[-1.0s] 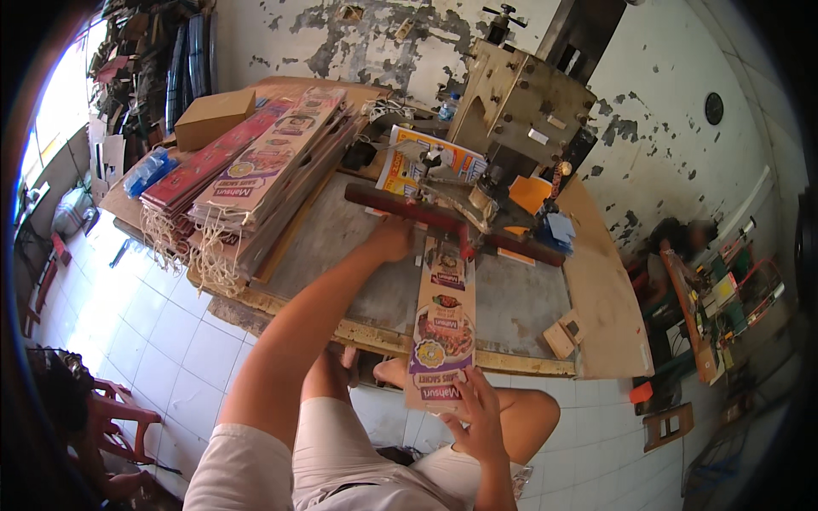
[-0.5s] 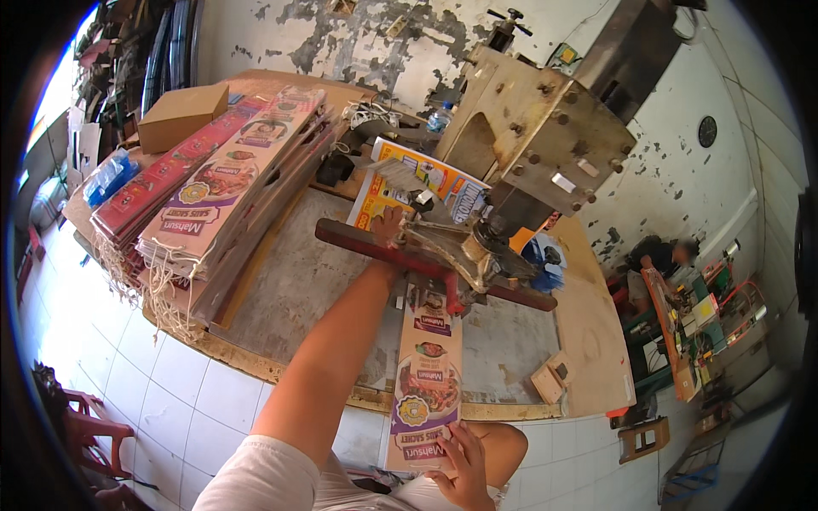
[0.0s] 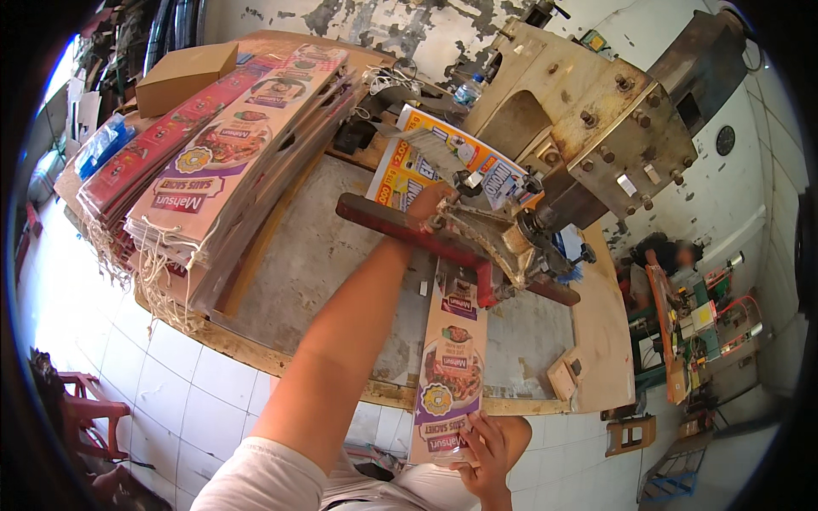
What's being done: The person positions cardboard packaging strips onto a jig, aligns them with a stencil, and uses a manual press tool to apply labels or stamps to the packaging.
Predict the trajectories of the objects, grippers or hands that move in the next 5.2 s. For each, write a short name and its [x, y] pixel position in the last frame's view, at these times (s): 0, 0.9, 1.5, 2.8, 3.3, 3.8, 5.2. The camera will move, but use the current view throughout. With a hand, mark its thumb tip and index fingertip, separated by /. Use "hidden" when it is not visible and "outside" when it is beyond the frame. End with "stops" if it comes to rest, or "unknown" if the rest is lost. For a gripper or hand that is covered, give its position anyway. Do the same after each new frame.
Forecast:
printed Mahsuri cardboard packaging strip: [455, 340] [452, 327] [450, 322] [432, 316] [422, 307] [454, 326] [450, 327]
left hand: [454, 191]/[458, 201] [462, 183]/[468, 179] [456, 183]/[465, 174] [413, 203]/[416, 193] [400, 205]/[403, 192] [362, 285]/[369, 256] [402, 396]/[413, 350]
right hand: [441, 464]/[462, 432] [446, 436]/[464, 401] [447, 423]/[465, 388] [435, 412]/[453, 378] [430, 406]/[449, 374] [427, 405]/[452, 373] [438, 408]/[467, 362]

